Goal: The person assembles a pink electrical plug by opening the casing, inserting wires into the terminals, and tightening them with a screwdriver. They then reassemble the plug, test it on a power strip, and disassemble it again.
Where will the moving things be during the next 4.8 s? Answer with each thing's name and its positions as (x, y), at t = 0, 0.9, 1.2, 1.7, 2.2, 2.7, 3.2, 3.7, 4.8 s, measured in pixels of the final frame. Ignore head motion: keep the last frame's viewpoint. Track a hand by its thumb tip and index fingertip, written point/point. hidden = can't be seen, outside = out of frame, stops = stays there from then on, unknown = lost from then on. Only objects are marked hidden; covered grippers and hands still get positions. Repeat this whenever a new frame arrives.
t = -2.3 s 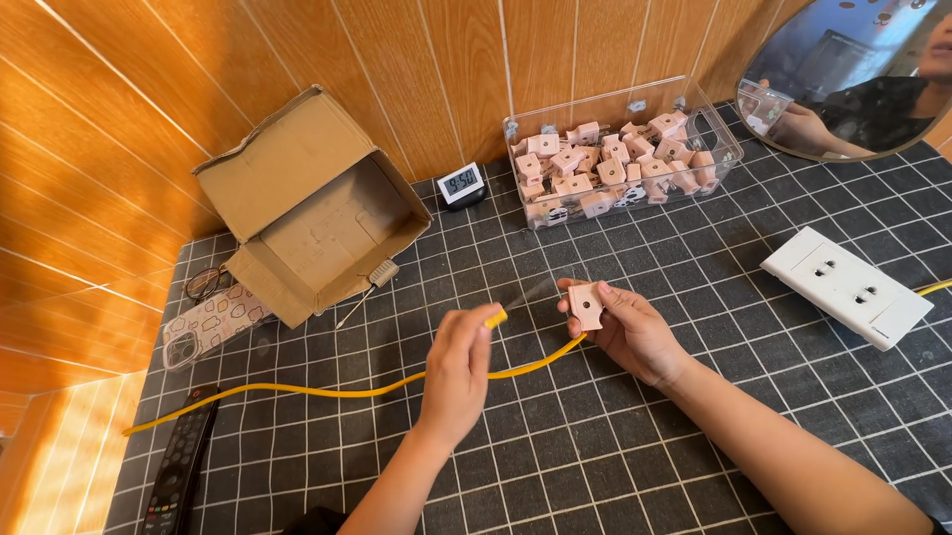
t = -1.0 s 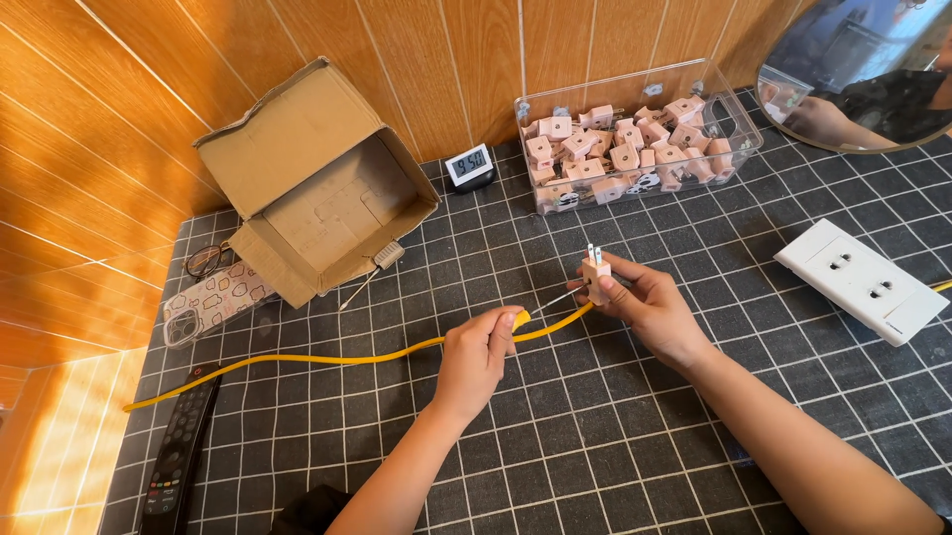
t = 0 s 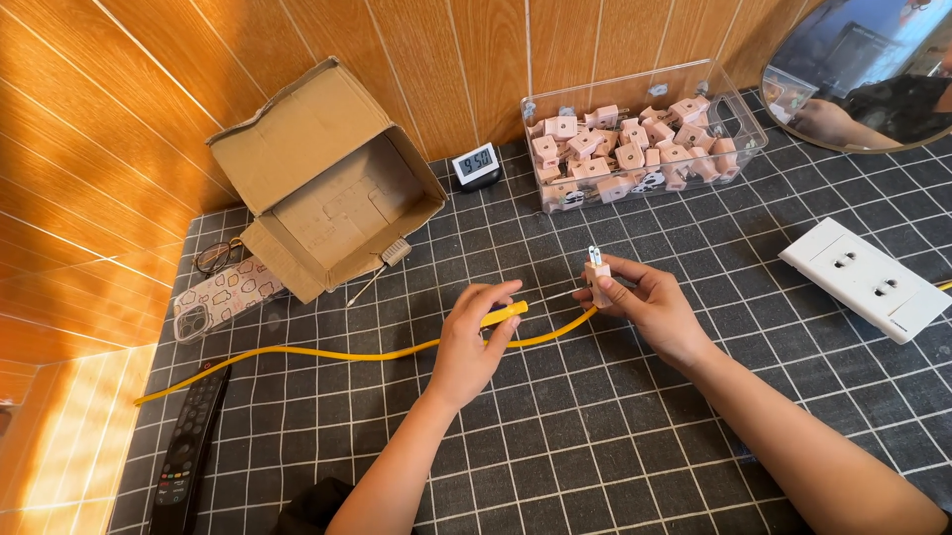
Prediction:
yellow and blue screwdriver: (518, 308) (516, 314) (515, 311) (513, 311) (512, 310) (511, 307) (511, 309) (510, 313) (528, 380)
metal plug prong: (592, 254) (589, 258) (588, 259) (587, 261) (587, 261) (585, 261) (585, 264) hidden (593, 283)
metal plug prong: (598, 256) (595, 257) (594, 259) (593, 260) (591, 261) (589, 261) (588, 264) hidden (599, 287)
left hand: (513, 314)/(515, 280) (507, 305)/(515, 294) (505, 302)/(513, 293) (512, 310)/(514, 294) (513, 313)/(513, 295) (514, 314)/(514, 290) (505, 310)/(511, 298) (514, 318)/(512, 301) (548, 361)/(549, 350)
right hand: (599, 280)/(589, 258) (594, 281)/(586, 261) (593, 283)/(584, 262) (592, 283)/(585, 263) (589, 283)/(583, 263) (585, 286)/(582, 265) (584, 283)/(581, 265) (591, 278)/(589, 270) (610, 252)/(584, 261)

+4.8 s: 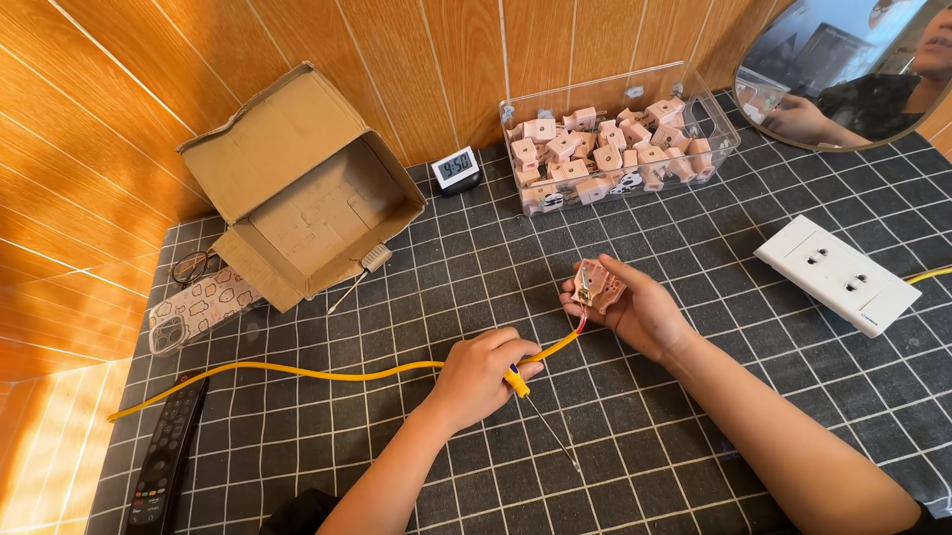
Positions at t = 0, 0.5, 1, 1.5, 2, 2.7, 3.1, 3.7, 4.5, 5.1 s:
yellow and blue screwdriver: (519, 385) (521, 383) (522, 384) (520, 380) (514, 333) (502, 318) (500, 318) (501, 317) (503, 320) (494, 320)
pink plug casing half: (588, 282) (630, 252) (616, 266) (620, 259) stops
pink plug casing half: (605, 291) (639, 261) (631, 274) (656, 262) stops
left hand: (538, 365)/(539, 355) (538, 367)/(538, 355) (538, 366)/(539, 354) (537, 366)/(535, 353) (534, 349)/(516, 313) (497, 326)/(508, 306) (497, 326)/(506, 308) (487, 319)/(504, 308) (492, 316)/(501, 311) (511, 331)/(504, 315)
right hand: (598, 255)/(572, 265) (626, 262)/(626, 246) (602, 266)/(592, 258) (577, 288)/(570, 280) (586, 279)/(574, 279) (590, 282)/(579, 272) (588, 286)/(581, 274) stops

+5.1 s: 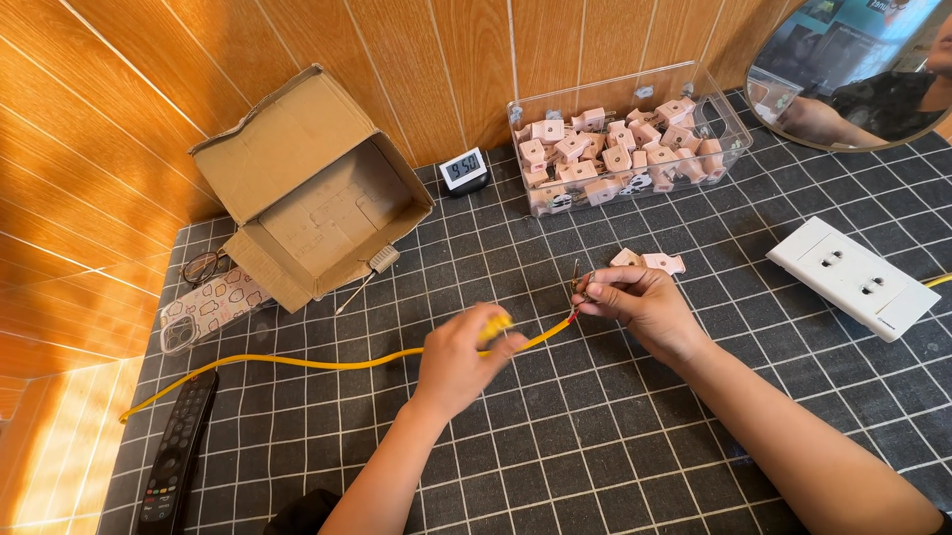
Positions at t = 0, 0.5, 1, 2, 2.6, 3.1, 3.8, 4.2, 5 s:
yellow and blue screwdriver: (498, 322) (529, 365) (532, 375) (507, 319) (504, 324) (504, 319) (519, 362) (459, 304) (524, 366)
yellow cable: (351, 366) (354, 374) (353, 381) (347, 379) (350, 374) (351, 374) (350, 367) (297, 342) (271, 318)
metal plug prong: (582, 285) (583, 287) (582, 298) (585, 292) (589, 288) (587, 289) (585, 292) (591, 277) (551, 348)
left hand: (515, 334)/(508, 317) (518, 363)/(523, 354) (525, 371)/(528, 360) (497, 327)/(516, 313) (489, 315)/(504, 313) (508, 321)/(510, 303) (518, 364)/(524, 352) (475, 315)/(472, 299) (533, 352)/(543, 346)
right hand: (588, 287)/(584, 279) (595, 274)/(589, 269) (581, 283)/(570, 282) (583, 289)/(576, 292) (584, 286)/(579, 287) (582, 287)/(578, 290) (586, 285)/(581, 285) (594, 272)/(592, 272) (659, 278)/(648, 238)

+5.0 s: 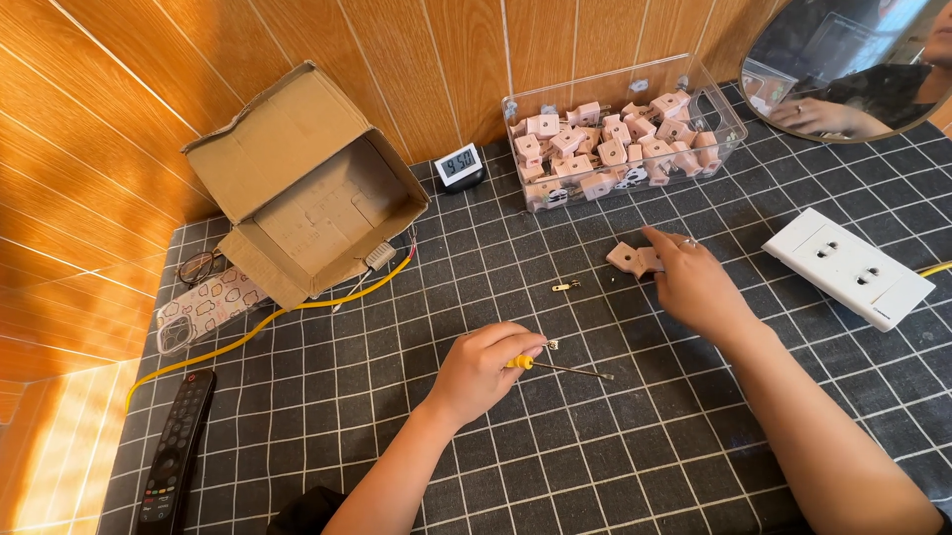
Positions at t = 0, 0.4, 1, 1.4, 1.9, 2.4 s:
yellow and blue screwdriver: (524, 363) (509, 351) (526, 365) (529, 364) (484, 304) (519, 329)
pink plug casing half: (650, 260) (592, 299) (568, 358) (565, 361) (589, 307) (599, 292)
metal plug prong: (550, 345) (545, 330) (558, 355) (558, 356) (573, 300) (586, 288)
left hand: (533, 349)/(542, 342) (530, 335)/(542, 327) (538, 351)/(552, 351) (534, 350)/(549, 351) (498, 311)/(485, 282) (516, 331)/(519, 328)
right hand: (658, 274)/(646, 233) (602, 288)/(576, 291) (549, 375)/(550, 385) (550, 374)/(541, 379) (571, 316)/(568, 313) (588, 298)/(585, 296)

